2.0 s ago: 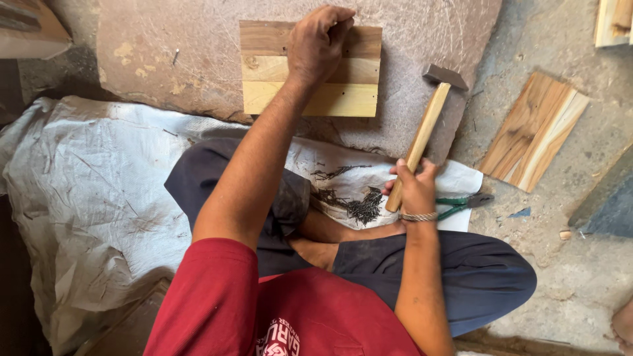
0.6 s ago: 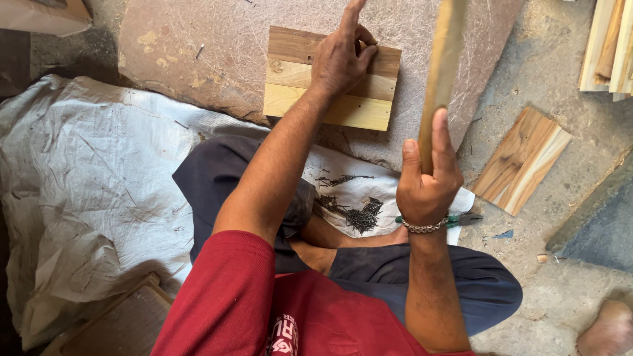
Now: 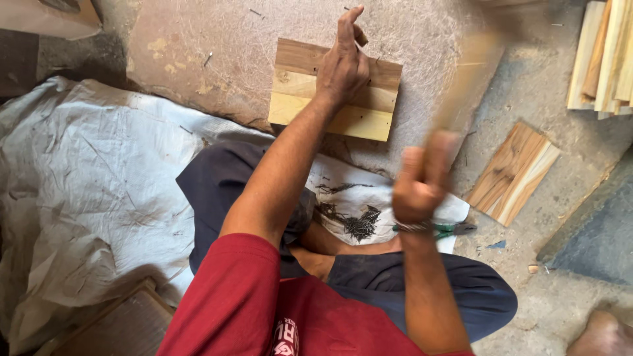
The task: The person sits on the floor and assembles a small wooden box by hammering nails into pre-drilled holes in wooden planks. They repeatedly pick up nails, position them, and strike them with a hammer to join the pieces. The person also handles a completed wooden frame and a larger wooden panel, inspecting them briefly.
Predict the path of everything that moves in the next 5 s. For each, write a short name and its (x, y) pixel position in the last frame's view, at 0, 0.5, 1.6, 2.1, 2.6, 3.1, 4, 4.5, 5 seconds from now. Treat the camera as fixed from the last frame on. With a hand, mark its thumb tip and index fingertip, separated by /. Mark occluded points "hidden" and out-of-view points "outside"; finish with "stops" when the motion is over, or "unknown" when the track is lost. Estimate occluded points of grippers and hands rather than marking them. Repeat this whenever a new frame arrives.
wooden-handled hammer: (465, 84) (454, 95) (393, 187) (397, 152) (394, 188) (383, 168) (395, 168) (415, 163) (422, 167)
small striped wooden box: (334, 90) (335, 87) (328, 80) (363, 101) stops
left hand: (354, 52)/(355, 6) (351, 52)/(355, 7) (311, 37)/(302, 22) (322, 131)/(307, 136) (327, 108)/(293, 71) (337, 164)/(316, 155) (373, 234)/(373, 231) (375, 220)/(374, 219) (384, 225)/(382, 223)
right hand: (409, 147)/(445, 122) (407, 149)/(426, 136) (387, 225)/(410, 201) (400, 211)/(422, 180) (396, 242)/(420, 217) (406, 221)/(422, 196) (436, 213)/(446, 195) (419, 219)/(448, 210) (397, 223)/(395, 222)

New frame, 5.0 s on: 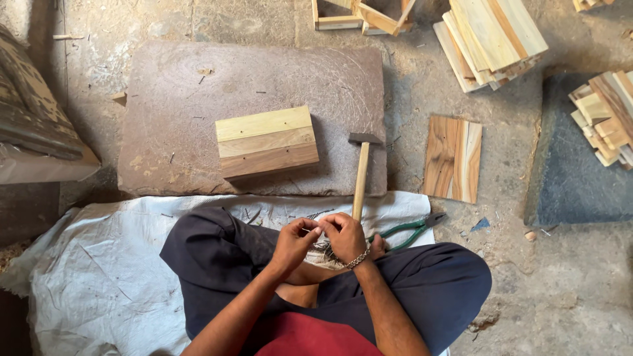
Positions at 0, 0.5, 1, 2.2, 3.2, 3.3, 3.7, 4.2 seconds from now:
wooden-handled hammer: (361, 176) (361, 176) (361, 176) (370, 183) (334, 146) (338, 127) (331, 140) (326, 139)
left hand: (319, 228)/(319, 228) (309, 219)/(306, 219) (296, 122)/(294, 121) (302, 110)/(303, 106) (304, 117)/(276, 81) (302, 117)/(275, 80) (285, 119)/(271, 87) (284, 115)/(272, 87)
right hand: (321, 220)/(323, 221) (325, 238)/(331, 229) (317, 191)/(322, 185) (354, 174)/(349, 171) (318, 159)/(320, 131) (323, 149)/(324, 120) (315, 157)/(319, 132) (310, 149)/(312, 123)

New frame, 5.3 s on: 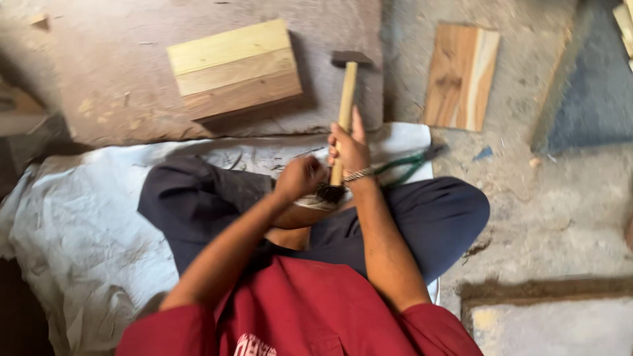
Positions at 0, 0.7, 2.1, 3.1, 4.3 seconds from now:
wooden-handled hammer: (345, 111) (356, 110) (359, 91) (339, 38) (349, 39)
small striped wooden box: (234, 71) (234, 71) (234, 71) (255, 66) (257, 63)
left hand: (329, 169)/(321, 167) (328, 182)/(330, 178) (309, 34)/(309, 33) (306, 51)/(281, 9) (284, 51)/(268, 13)
right hand: (336, 124)/(355, 104) (345, 122)/(363, 102) (344, 107)/(362, 92) (330, 96)/(346, 58) (332, 88)/(343, 64)

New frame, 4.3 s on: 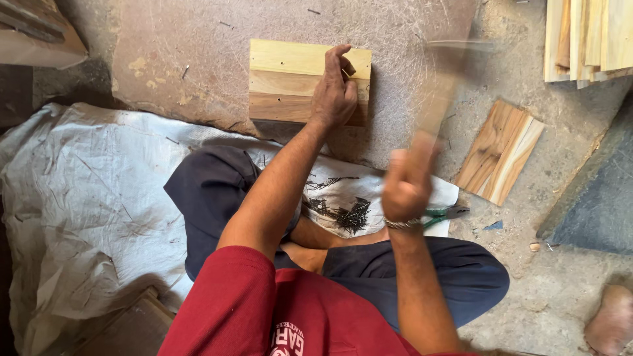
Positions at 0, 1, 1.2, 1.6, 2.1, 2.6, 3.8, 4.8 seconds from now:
wooden-handled hammer: (435, 107) (399, 168) (404, 167) (401, 170) (407, 151) (416, 156) (423, 162) (456, 123)
small striped wooden box: (310, 83) (309, 87) (311, 79) (311, 79) (311, 79) (311, 79) (311, 79) (327, 75)
left hand: (346, 84)/(345, 46) (353, 80)/(350, 57) (364, 160)/(354, 157) (354, 237)/(351, 228) (353, 216)/(351, 211) (339, 191)/(343, 186) (384, 101)/(383, 100) (384, 103)/(388, 64)
right hand: (401, 146)/(421, 128) (379, 189)/(408, 166) (388, 184)/(413, 164) (383, 183)/(412, 164) (386, 172)/(419, 156) (382, 151)/(389, 139) (401, 180)/(425, 171) (421, 180)/(452, 155)

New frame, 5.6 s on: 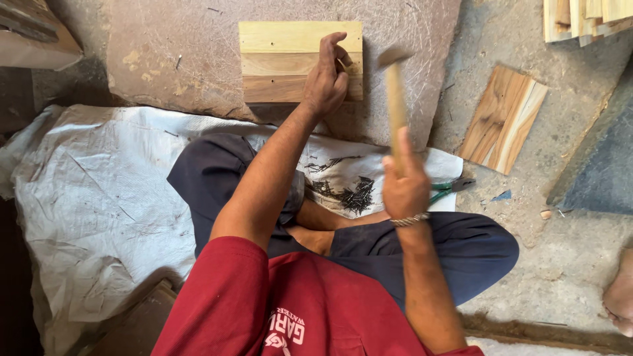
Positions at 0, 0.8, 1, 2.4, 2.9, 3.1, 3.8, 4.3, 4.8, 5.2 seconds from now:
wooden-handled hammer: (398, 111) (399, 145) (403, 148) (375, 130) (375, 130) (394, 125) (387, 112) (339, 64) (353, 52) (342, 60)
left hand: (338, 73)/(339, 33) (337, 71)/(332, 50) (355, 177)/(348, 162) (335, 9)/(335, 5) (331, 6)/(331, 6) (330, 11)/(332, 8) (331, 19)/outside (329, 21)/outside (328, 21)/outside (310, 20)/outside
right hand: (388, 156)/(408, 129) (384, 168)/(418, 142) (390, 165)/(410, 144) (348, 26)/(348, 22) (367, 69)/(382, 43) (382, 147)/(403, 139) (376, 150)/(403, 123) (355, 123)/(369, 90) (366, 114)/(382, 82) (355, 112)/(369, 78)

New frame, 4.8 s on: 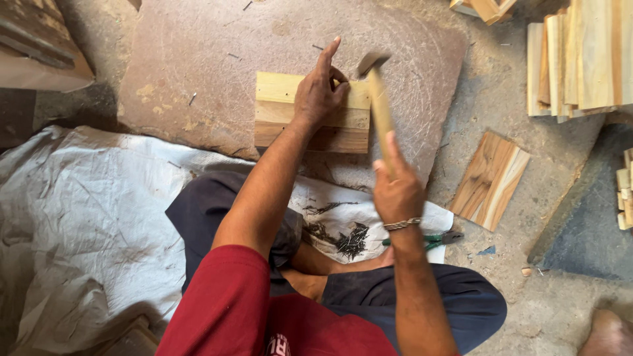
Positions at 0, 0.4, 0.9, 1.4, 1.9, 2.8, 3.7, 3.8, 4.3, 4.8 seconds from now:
wooden-handled hammer: (383, 114) (369, 119) (376, 105) (385, 129) (407, 184) (415, 184) (393, 170) stops
small nail: hidden hidden hidden hidden hidden hidden hidden (353, 204) (351, 216) (340, 194)
left hand: (344, 85)/(331, 38) (330, 83)/(325, 39) (329, 80)/(324, 41) (329, 76)/(324, 45) (354, 117)/(345, 110) (356, 245)/(356, 243) (348, 216)/(351, 213) (347, 209)/(351, 205) (349, 219)/(352, 219) (336, 193)/(339, 189)
right hand: (378, 166)/(393, 139) (366, 163)/(381, 135) (370, 155)/(390, 127) (370, 170)/(393, 146) (383, 200)/(400, 186) (394, 201)/(411, 188) (372, 213)/(378, 199) (362, 210)/(365, 199) (354, 216)/(354, 213) (352, 223)/(356, 216)

